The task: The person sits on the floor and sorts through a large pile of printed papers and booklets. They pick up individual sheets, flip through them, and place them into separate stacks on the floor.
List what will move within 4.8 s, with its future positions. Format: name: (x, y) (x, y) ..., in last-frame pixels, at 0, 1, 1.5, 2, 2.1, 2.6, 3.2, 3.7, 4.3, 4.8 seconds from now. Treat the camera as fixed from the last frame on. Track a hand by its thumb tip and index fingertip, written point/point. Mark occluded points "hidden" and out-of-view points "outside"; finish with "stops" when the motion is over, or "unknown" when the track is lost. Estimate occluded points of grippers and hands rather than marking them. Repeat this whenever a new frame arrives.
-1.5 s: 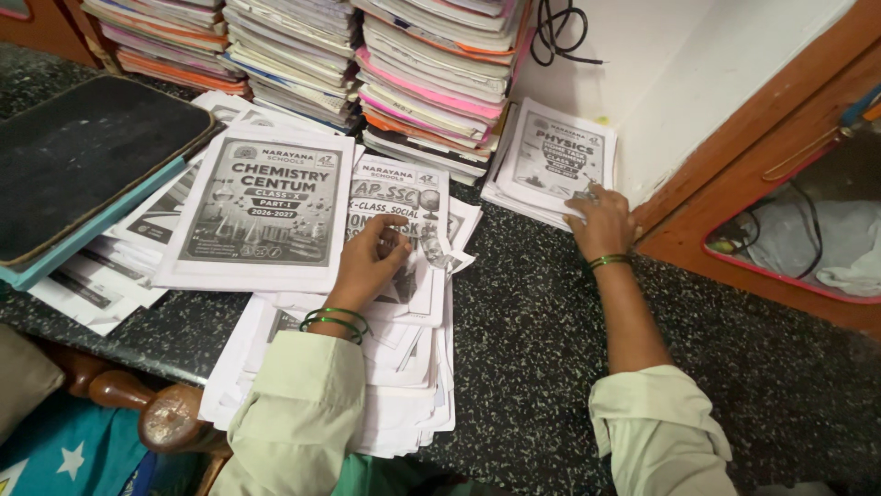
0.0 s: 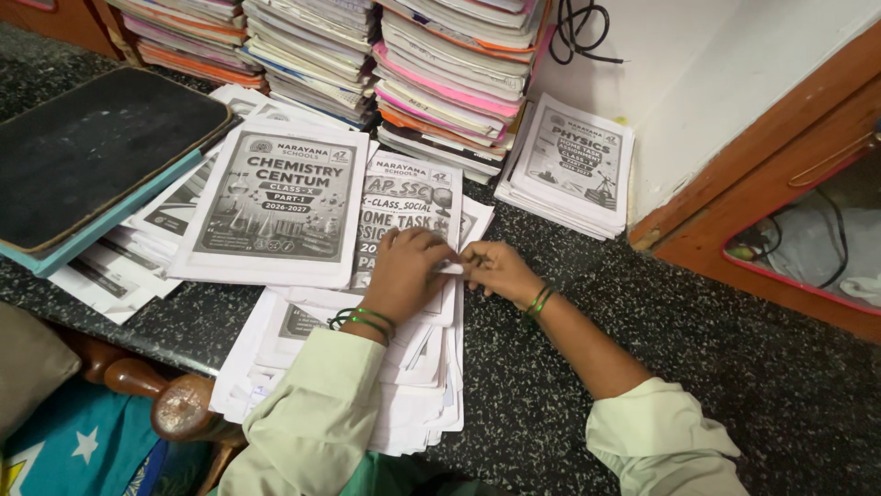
Chemistry Centum booklet: (275, 201) (275, 201) (275, 201) (275, 201) (275, 201) (279, 207) (416, 272) (446, 243) (505, 186) (576, 184)
AP SSC Social Home Task booklet: (407, 227) (397, 226) (400, 226) (407, 227) (409, 232) (410, 259) (383, 262) stops
left hand: (452, 280)/(453, 260) (459, 294)/(446, 292) (459, 293)/(438, 297) (457, 286)/(444, 290) (454, 281)/(444, 278) (348, 276)/(314, 236) (501, 322)/(483, 313) (394, 251)/(367, 222) (387, 236)/(383, 214) (401, 253)/(396, 233)
right hand: (462, 269)/(460, 270) (457, 279)/(461, 291) (458, 256)/(461, 254) (452, 261)/(466, 241) (453, 260)/(465, 240) (448, 261)/(461, 247) (467, 235)/(457, 237) (495, 227)/(492, 210) (545, 202)/(554, 164) (615, 199)/(628, 180)

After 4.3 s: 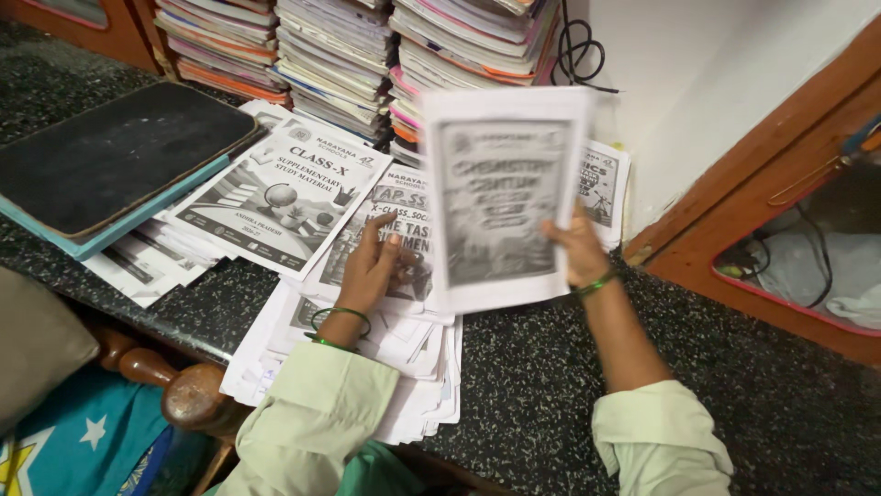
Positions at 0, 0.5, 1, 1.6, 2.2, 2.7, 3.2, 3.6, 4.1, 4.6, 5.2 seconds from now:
Chemistry Centum booklet: (504, 197) (570, 201) (559, 193) (569, 180) (574, 174) stops
Class-X Supplementary Study Material booklet: (282, 193) (282, 193) (282, 193) (282, 193) (281, 191) (280, 194) (435, 254) (445, 257) (528, 268) (577, 246) (566, 228)
left hand: (394, 238)/(391, 219) (406, 255)/(402, 236) (405, 262)/(404, 245) (403, 259)/(405, 244) (366, 258)/(340, 223) (322, 236)/(322, 237) (489, 322)/(462, 313) (402, 259)/(371, 243) (418, 266)/(405, 256) stops
right hand: (541, 216)/(551, 182) (608, 219)/(621, 202) (543, 262)/(547, 237) (570, 234)/(566, 223) (484, 254)/(488, 252) (482, 257)/(490, 248) (509, 235)/(506, 235) (509, 233)/(497, 239) (553, 236)/(551, 219) (628, 225)/(643, 208) (581, 233)/(609, 203)

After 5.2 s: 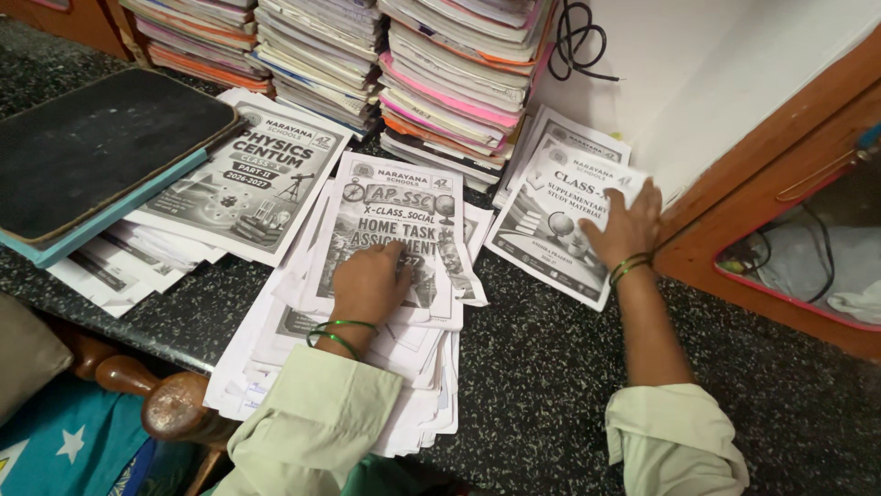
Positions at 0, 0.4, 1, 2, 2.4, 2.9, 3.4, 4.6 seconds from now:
Class-X Supplementary Study Material booklet: (566, 220) (566, 209) (581, 175) (581, 170) (581, 170) (581, 170) (581, 170) hidden
AP SSC Social Home Task booklet: (392, 237) (392, 237) (392, 237) (415, 247) (429, 264) (429, 255) (423, 204) (575, 166)
left hand: (408, 269)/(399, 254) (408, 270)/(401, 252) (408, 267)/(400, 252) (370, 253)/(339, 246) (384, 253)/(353, 238) (368, 234)/(352, 230) (334, 222)/(364, 213) (382, 236)/(382, 238)
right hand: (581, 224)/(610, 193) (517, 277)/(520, 233) (562, 221)/(566, 220) (487, 247)/(482, 244) (476, 261)/(481, 248) (478, 265)/(473, 220) (480, 255)/(479, 210) (591, 219)/(634, 178)

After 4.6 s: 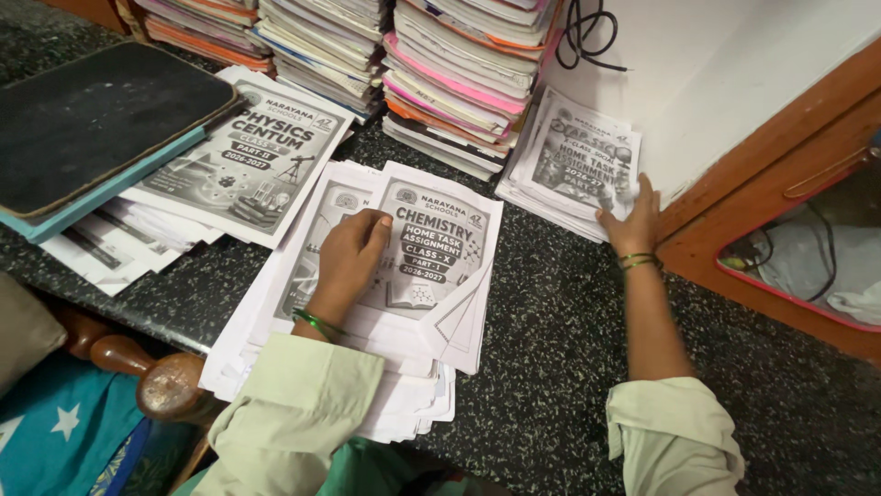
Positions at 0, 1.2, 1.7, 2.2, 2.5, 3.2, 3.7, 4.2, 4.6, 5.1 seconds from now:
Chemistry Home Task booklet: (431, 259) (562, 339) (579, 362) (545, 386) stops
Physics Centum Part-I booklet: (324, 248) (322, 259) (339, 299) (437, 288) (476, 357) (600, 361) (592, 356) (619, 375) stops
Telugu booklet with portrait cover: hidden hidden hidden (319, 296) (319, 296) (319, 296) (337, 282) (364, 277) (526, 249) (468, 302)
left hand: (387, 222)/(386, 224) (299, 289)/(268, 260) (323, 328)/(282, 300) (429, 407)/(434, 370) (515, 495)/(550, 471) (366, 330)/(317, 281) (345, 319)/(295, 287) (354, 299)/(347, 276) (416, 299)/(422, 245) (414, 288)/(399, 277)
right hand: (597, 211)/(643, 171) (511, 309)/(503, 281) (497, 329)/(490, 293) (494, 292)/(472, 274) (536, 308)/(530, 281) (577, 374)/(584, 356) (550, 306)/(561, 284) (527, 305)/(531, 280) (539, 301)/(531, 280) (527, 308)/(531, 277)

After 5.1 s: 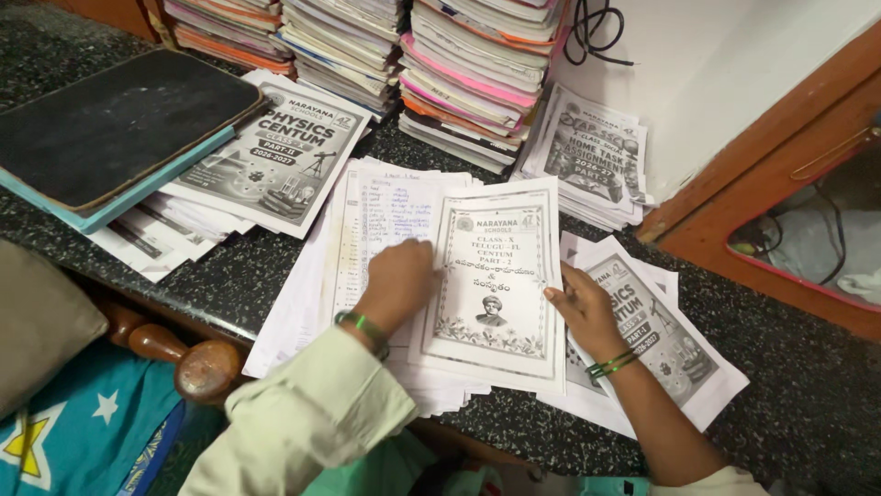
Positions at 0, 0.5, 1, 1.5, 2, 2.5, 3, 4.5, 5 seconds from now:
Chemistry Home Task booklet: (578, 369) (578, 369) (578, 369) (578, 369) (578, 369) (578, 369) (578, 369) (735, 280) (796, 160)
Physics Centum Part-I booklet: (654, 338) (654, 338) (654, 338) (654, 338) (654, 338) (624, 318) (629, 348) (612, 291) (619, 203)
Telugu booklet with portrait cover: (496, 282) (516, 254) (603, 198) (584, 126) (575, 106) (617, 100) stops
left hand: (439, 274)/(424, 264) (453, 225)/(441, 199) (454, 211)/(455, 204) (448, 207)/(452, 204) (450, 207)/(451, 203) (455, 212)/(456, 206) (519, 303)/(498, 282) (572, 276)/(570, 265) (542, 244)/(543, 207)
right hand: (546, 292)/(550, 263) (567, 276)/(566, 245) (663, 250)/(673, 216) (621, 168)/(648, 146) (547, 188)/(548, 158) (618, 286)/(630, 251) (676, 342)/(692, 334) (674, 318)/(758, 279) (671, 249)/(671, 243)

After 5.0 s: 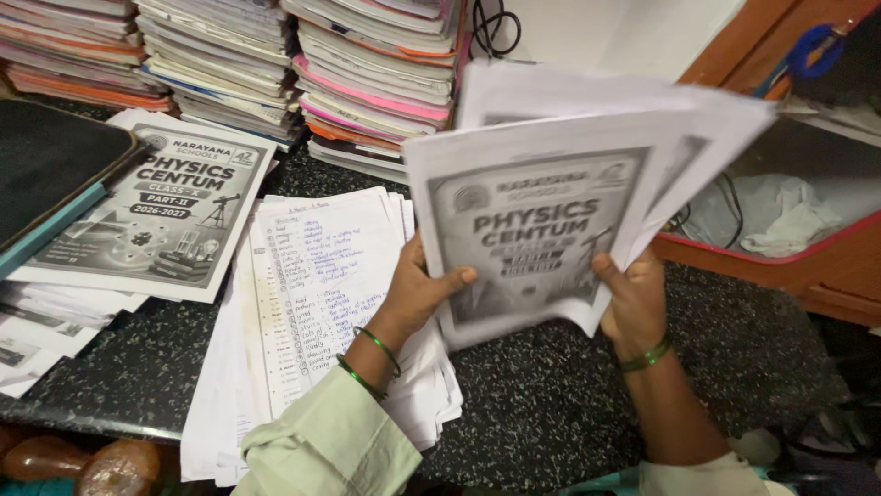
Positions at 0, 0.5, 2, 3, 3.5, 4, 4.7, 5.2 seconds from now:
Physics Centum Part-I booklet: (530, 234) (540, 229) (501, 148) (512, 141) stops
handwritten sheet with blue ink: (337, 282) (337, 282) (337, 282) (339, 288) (377, 281) (381, 270) (345, 239) (334, 278)
pile of loose white papers: (317, 333) (317, 333) (317, 333) (348, 356) (396, 345) (403, 355) stops
left hand: (470, 270)/(465, 230) (478, 266)/(469, 234) (463, 273)/(454, 237) (295, 277)/(268, 257) (338, 283)/(303, 278) (326, 257)/(303, 247) (283, 225)/(284, 217) (279, 234)/(279, 218)
right hand: (595, 252)/(594, 245) (546, 275)/(543, 243) (471, 206)/(478, 175) (396, 260)/(394, 235) (418, 254)/(430, 216) (421, 248)/(443, 208) (415, 240)/(419, 234) (421, 240)/(439, 213)

